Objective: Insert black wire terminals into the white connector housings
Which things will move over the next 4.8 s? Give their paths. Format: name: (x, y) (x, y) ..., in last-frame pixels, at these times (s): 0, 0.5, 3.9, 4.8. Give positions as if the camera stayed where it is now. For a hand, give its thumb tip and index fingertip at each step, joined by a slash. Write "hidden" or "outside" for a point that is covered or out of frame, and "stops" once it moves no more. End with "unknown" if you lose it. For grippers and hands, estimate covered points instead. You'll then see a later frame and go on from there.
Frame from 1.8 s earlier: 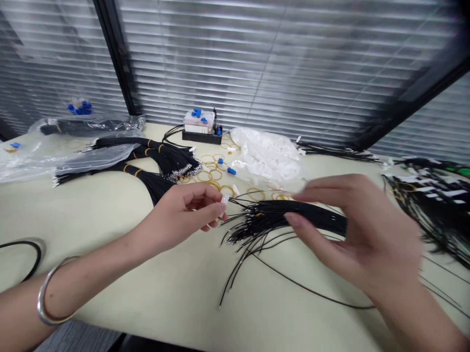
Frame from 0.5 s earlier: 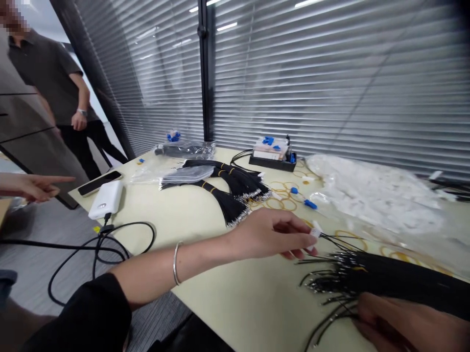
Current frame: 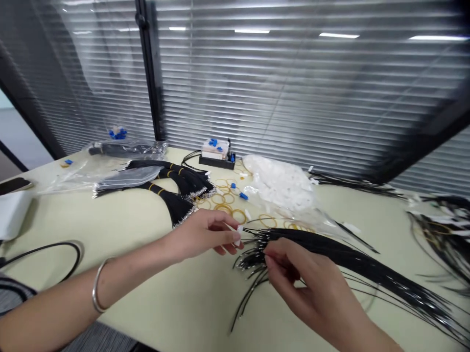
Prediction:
white connector housing with black wires: (239, 231) (242, 234) (276, 232) (276, 228)
black wire with metal terminal: (352, 290) (363, 292) hidden hidden
right hand: (269, 261)/(268, 265) (270, 257)/(268, 257) (294, 236)/(289, 227) (294, 234)/(288, 227)

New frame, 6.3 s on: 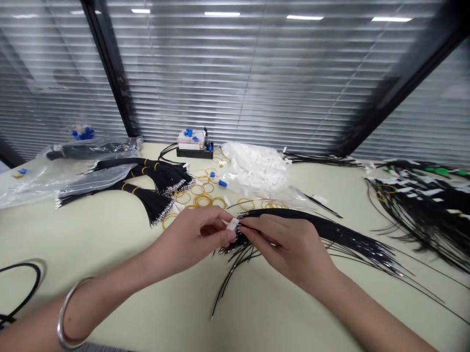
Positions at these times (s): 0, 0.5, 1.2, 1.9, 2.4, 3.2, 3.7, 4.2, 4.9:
white connector housing with black wires: (233, 225) (222, 228) (221, 226) (217, 224) (220, 226) (222, 230) stops
black wire with metal terminal: hidden hidden hidden hidden (355, 272) (356, 269) (355, 266) (358, 262) (346, 267)
left hand: (235, 235)/(236, 230) (224, 231)/(225, 230) (223, 232)/(224, 227) (220, 229)/(225, 227) (222, 237)/(222, 222) (226, 243)/(228, 221) (229, 245)/(230, 220) (231, 242)/(231, 217) (230, 240)/(231, 215)
right hand: (247, 230)/(240, 227) (241, 239)/(233, 228) (243, 234)/(234, 230) (242, 239)/(233, 227) (244, 238)/(239, 237) (246, 238)/(241, 245) (249, 237)/(241, 241) (259, 231)/(246, 225) (247, 240)/(243, 240)

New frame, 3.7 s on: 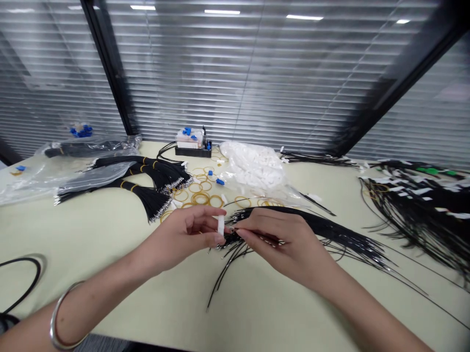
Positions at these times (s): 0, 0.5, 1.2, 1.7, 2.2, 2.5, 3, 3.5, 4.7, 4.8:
black wire with metal terminal: (341, 257) (343, 253) (332, 258) (330, 251) (328, 246) (328, 246) (328, 247) (329, 250) (238, 238) (238, 237)
right hand: (243, 232)/(237, 235) (253, 226)/(241, 220) (242, 235)/(238, 234) (247, 238)/(243, 239) (249, 239)/(243, 240) (249, 238)/(245, 240) (250, 233)/(246, 233) (250, 230)/(248, 235) (255, 237)/(250, 243) (256, 237)/(250, 244)

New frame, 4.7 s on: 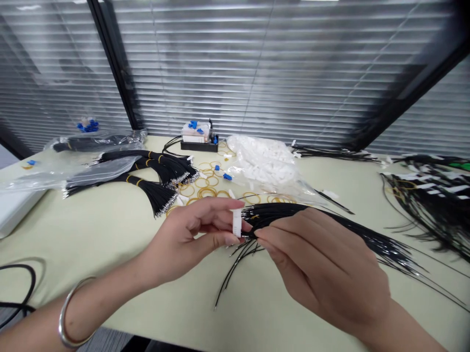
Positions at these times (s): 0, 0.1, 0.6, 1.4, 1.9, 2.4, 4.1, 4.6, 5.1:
white connector housing with black wires: (237, 222) (238, 222) (239, 224) (240, 227) (244, 238) (240, 228) (219, 204) (212, 193) (231, 220)
black wire with metal terminal: (251, 236) (251, 235) (251, 237) (252, 239) (253, 248) (247, 236) hidden hidden hidden
left hand: (238, 238)/(246, 207) (238, 239)/(247, 208) (239, 238)/(246, 208) (243, 240)/(249, 211) (243, 248)/(254, 221) (237, 239)/(248, 215) (225, 213)/(222, 194) (220, 203)/(214, 182) (236, 231)/(234, 210)
right hand: (270, 236)/(265, 241) (271, 235)/(265, 243) (272, 235)/(267, 245) (266, 238)/(265, 248) (274, 251)/(264, 255) (262, 240)/(257, 244) (257, 233)/(248, 239) unknown

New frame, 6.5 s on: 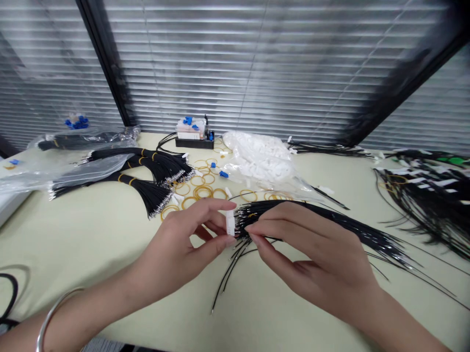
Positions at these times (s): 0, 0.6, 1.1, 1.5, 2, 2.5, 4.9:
white connector housing with black wires: (230, 223) (231, 225) (230, 227) (229, 224) (215, 206) (215, 204) (222, 211)
black wire with metal terminal: (378, 271) (372, 268) (366, 259) (370, 273) hidden hidden hidden
left hand: (230, 237)/(236, 209) (231, 238)/(238, 213) (231, 239)/(234, 217) (229, 235)/(234, 212) (220, 216)/(219, 197) (223, 216)/(219, 196) (225, 223)/(227, 199)
right hand: (260, 235)/(254, 238) (255, 237)/(245, 239) (254, 236)/(245, 238) (252, 236)/(243, 236) (254, 252)/(254, 256) (237, 263)/(239, 270) (305, 203)/(296, 196)

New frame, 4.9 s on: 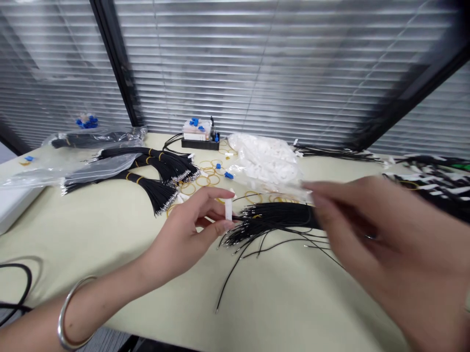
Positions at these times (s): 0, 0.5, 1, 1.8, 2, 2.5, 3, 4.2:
white connector housing with black wires: (228, 209) (231, 213) (235, 218) (237, 220) (237, 222) (238, 226) (232, 221) (233, 217)
black wire with metal terminal: (300, 185) (255, 218) (248, 227) (249, 228) (248, 229) (246, 234) (281, 238) hidden
left hand: (231, 221)/(234, 198) (235, 226)/(237, 201) (237, 231)/(242, 205) (240, 233)/(244, 208) (240, 234)/(244, 209) (236, 237)/(245, 216) (235, 231)/(237, 214) (235, 228)/(239, 209)
right hand: (312, 203)/(303, 196) (272, 223)/(264, 222) (265, 230)/(257, 230) (266, 230)/(259, 233) (265, 230)/(257, 232) (260, 236)/(253, 240) (260, 236)/(250, 224) (269, 240)/(264, 244)

